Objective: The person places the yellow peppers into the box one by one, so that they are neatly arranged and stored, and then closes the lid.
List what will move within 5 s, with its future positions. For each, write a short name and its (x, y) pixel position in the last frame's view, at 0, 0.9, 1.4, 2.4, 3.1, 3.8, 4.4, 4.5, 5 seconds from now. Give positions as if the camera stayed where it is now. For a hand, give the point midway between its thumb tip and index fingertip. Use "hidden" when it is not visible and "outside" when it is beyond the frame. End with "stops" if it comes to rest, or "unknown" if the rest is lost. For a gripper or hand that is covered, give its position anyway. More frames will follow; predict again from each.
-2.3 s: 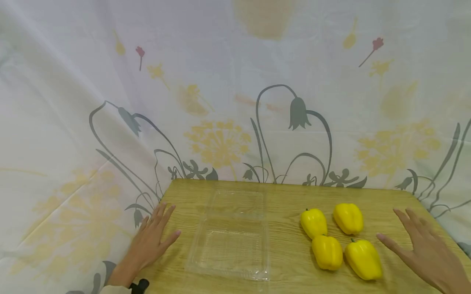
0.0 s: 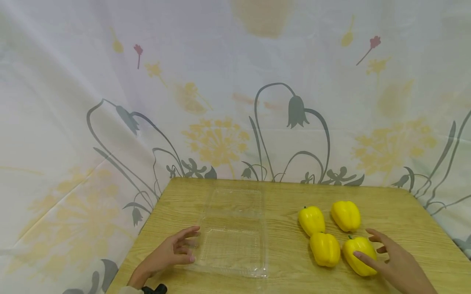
yellow bell pepper: (361, 256) (360, 256) (361, 252) (366, 241) (357, 233) (344, 229) (334, 227) (332, 226) (318, 223)
right hand: (362, 238) (355, 243) (356, 243) (361, 234) (352, 228) (340, 223) (328, 220) (326, 220) (312, 218)

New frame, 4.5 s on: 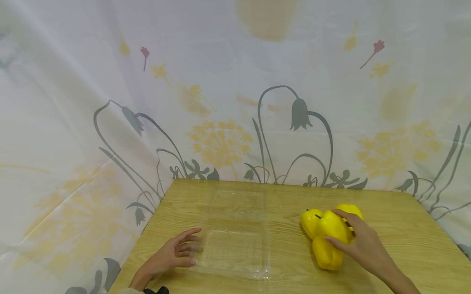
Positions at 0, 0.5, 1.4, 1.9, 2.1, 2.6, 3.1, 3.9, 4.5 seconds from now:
yellow bell pepper: (334, 229) (321, 225) (297, 224) (283, 223) (279, 224) (262, 229) (246, 230) (230, 232) (221, 234)
right hand: (328, 223) (315, 220) (292, 219) (279, 219) (274, 220) (258, 225) (241, 227) (226, 230) (218, 232)

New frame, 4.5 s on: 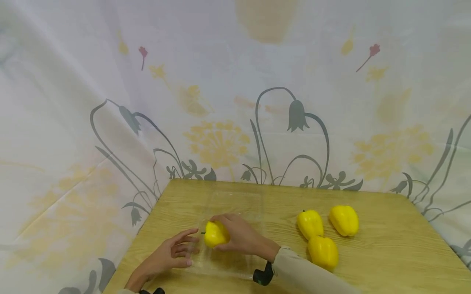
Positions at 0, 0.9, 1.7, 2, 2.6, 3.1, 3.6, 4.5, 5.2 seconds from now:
right hand: (214, 233) (213, 232) (213, 233) (214, 231) (238, 217) (271, 214) (295, 219) (325, 238) (323, 246)

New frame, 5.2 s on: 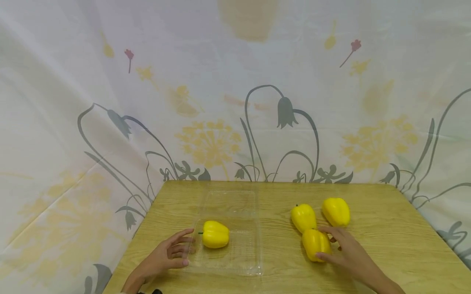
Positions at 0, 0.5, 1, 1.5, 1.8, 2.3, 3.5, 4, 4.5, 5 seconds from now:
yellow bell pepper: (316, 245) (317, 245) (317, 244) (318, 243) (317, 244) (313, 240) (299, 230) (291, 228) (282, 227) (272, 228)
right hand: (316, 239) (312, 239) (312, 240) (314, 240) (313, 241) (310, 236) (297, 228) (288, 225) (280, 224) (270, 225)

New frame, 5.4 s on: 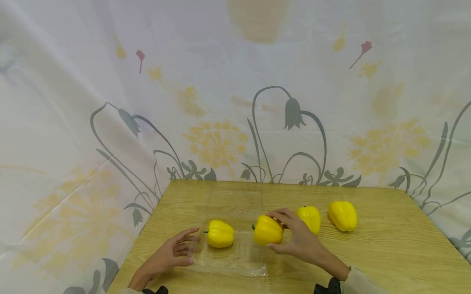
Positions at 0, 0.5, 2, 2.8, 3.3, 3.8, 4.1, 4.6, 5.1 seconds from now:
yellow bell pepper: (269, 231) (258, 232) (222, 250) (215, 251) stops
right hand: (268, 228) (256, 230) (221, 247) (212, 248) (211, 247) (210, 250) (211, 250) (211, 249) (215, 246)

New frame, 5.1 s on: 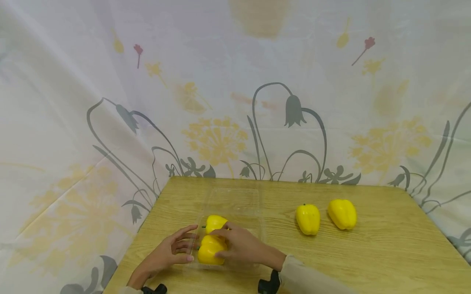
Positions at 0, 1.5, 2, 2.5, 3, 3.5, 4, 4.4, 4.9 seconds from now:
right hand: (214, 244) (297, 206) (327, 202) (343, 206) stops

